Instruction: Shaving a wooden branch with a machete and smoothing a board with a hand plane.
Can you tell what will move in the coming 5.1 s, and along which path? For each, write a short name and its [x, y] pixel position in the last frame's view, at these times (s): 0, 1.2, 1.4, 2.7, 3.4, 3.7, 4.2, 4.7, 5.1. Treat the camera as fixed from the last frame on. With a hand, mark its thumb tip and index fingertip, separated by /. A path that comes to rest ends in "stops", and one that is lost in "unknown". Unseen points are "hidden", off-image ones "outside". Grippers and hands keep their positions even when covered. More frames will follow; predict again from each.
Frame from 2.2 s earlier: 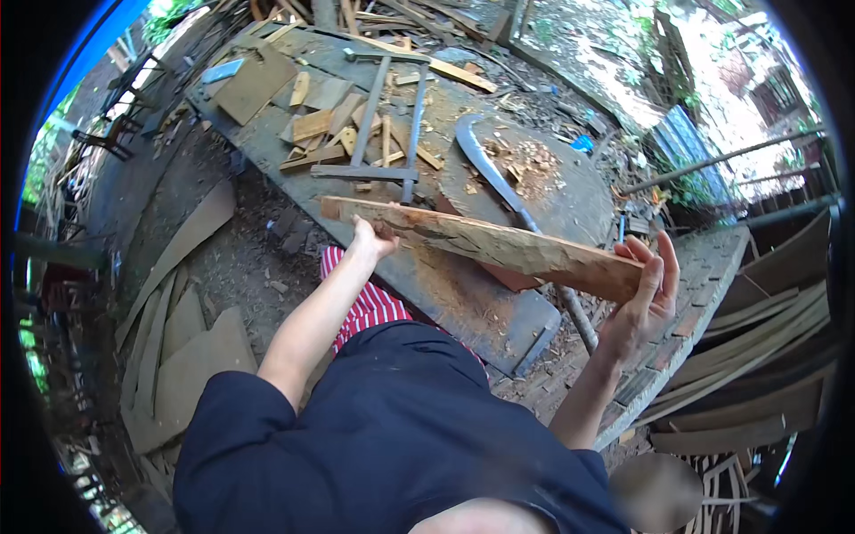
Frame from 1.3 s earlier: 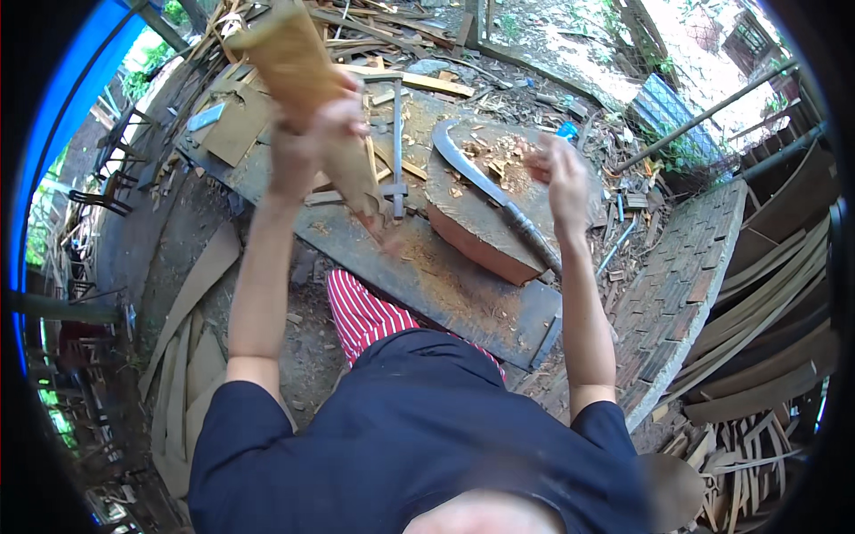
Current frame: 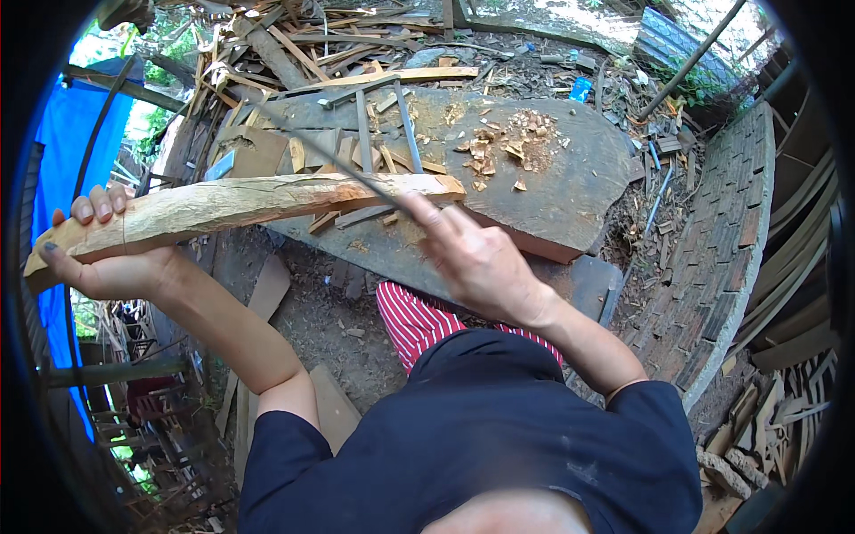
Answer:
rough-hewn wooden branch: [247, 199] [232, 182] [242, 181] [259, 201] [238, 212] [237, 195] [237, 180] [255, 166] [259, 177]
curved machete: [361, 179] [367, 200] [396, 185] [410, 200] [313, 212] [359, 193] [336, 163] [372, 140] [433, 162]
right hand: [429, 249]/[411, 189] [430, 245]/[435, 223] [452, 250]/[453, 223] [459, 258]/[464, 241] [392, 257]/[400, 235] [423, 245]/[432, 229] [421, 230]/[418, 199] [436, 214]/[442, 189] [480, 220]/[485, 207]

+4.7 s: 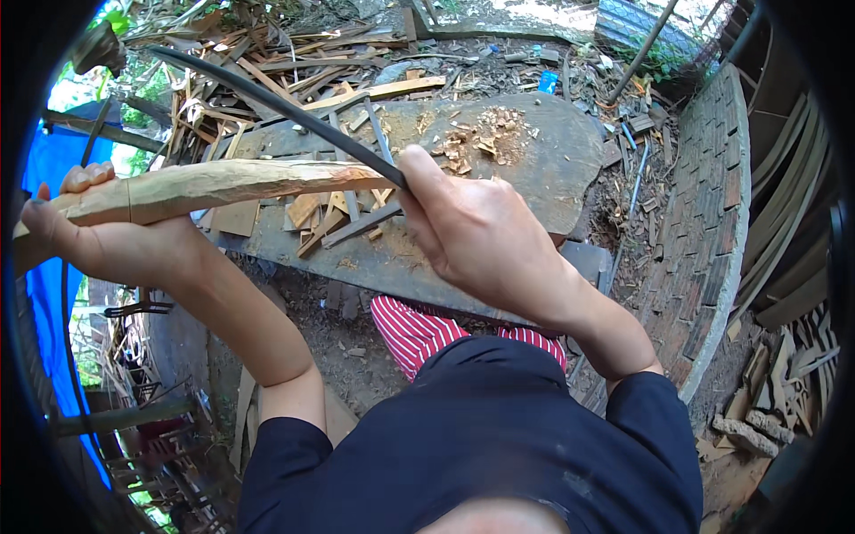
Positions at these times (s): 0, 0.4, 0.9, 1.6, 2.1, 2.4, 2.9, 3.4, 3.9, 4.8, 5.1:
rough-hewn wooden branch: [240, 179] [245, 191] [251, 179] [293, 157] [277, 152] [270, 147] [260, 138] [257, 136] [261, 127] [278, 134] [283, 132]
curved machete: [347, 144] [409, 166] [385, 176] [335, 184] [378, 171] [363, 131] [382, 89] [385, 92] [392, 108] [386, 123] [422, 163]
left hand: [44, 204]/[59, 190] [41, 265]/[57, 212] [36, 231]/[62, 190] [49, 173]/[67, 155] [53, 136]/[70, 133] [56, 131]/[78, 138] unknown
right hand: [416, 210]/[418, 185] [462, 217]/[465, 204] [444, 216]/[447, 204] [412, 224]/[414, 210] [439, 219]/[443, 202] [420, 192]/[427, 165] [424, 164]/[423, 127] [424, 176]/[431, 154] [430, 179]/[439, 163] [444, 182]/[448, 170] [464, 206]/[469, 191]

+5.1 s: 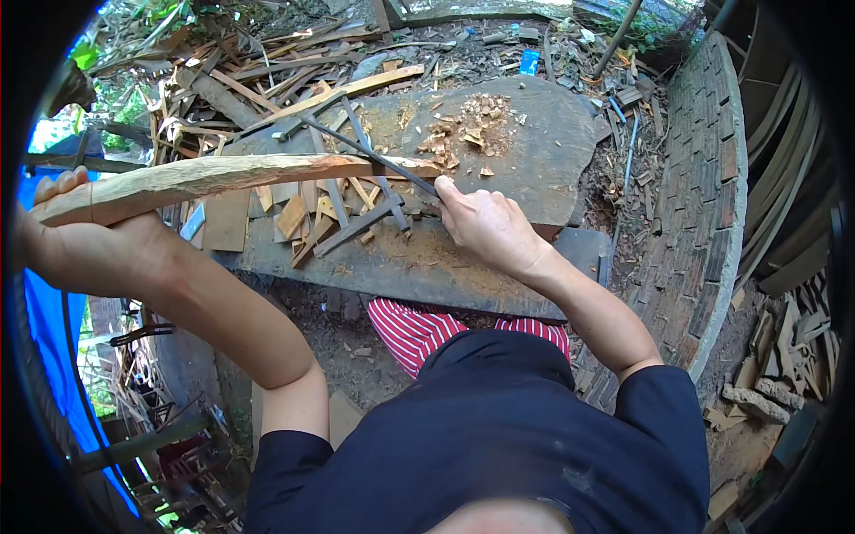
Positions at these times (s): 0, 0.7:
curved machete: [398, 170] [374, 151]
right hand: [448, 210]/[452, 192] [433, 202]/[442, 188]

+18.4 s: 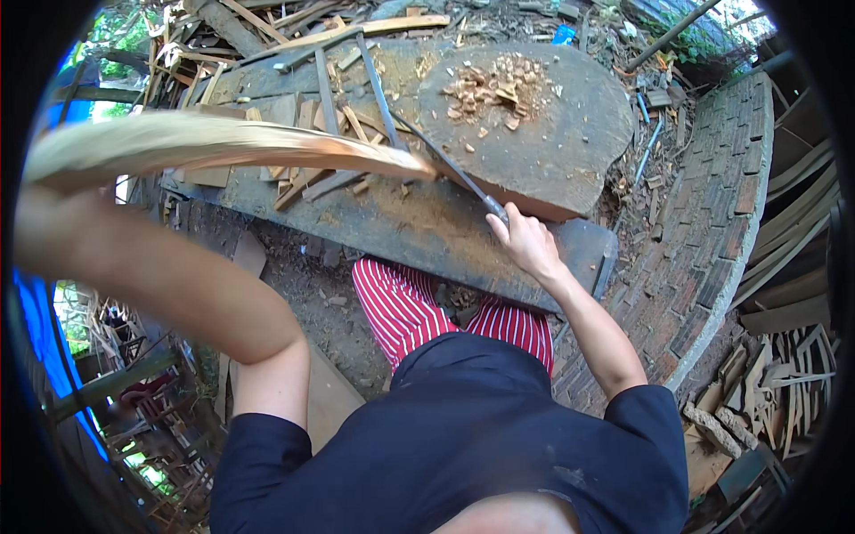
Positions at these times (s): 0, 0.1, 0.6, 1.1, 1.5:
rough-hewn wooden branch: [247, 143] [328, 110] [237, 225] [219, 175] [224, 191]
curved machete: [465, 179] [463, 185] [461, 188] [485, 153] [453, 114]
left hand: [97, 78]/[83, 67] [226, 47]/[173, 29] [52, 284]/[36, 257] unknown
right hand: [489, 212]/[507, 211] [488, 219]/[505, 219] [483, 225]/[494, 228] [500, 202]/[510, 209] [476, 180]/[493, 175]

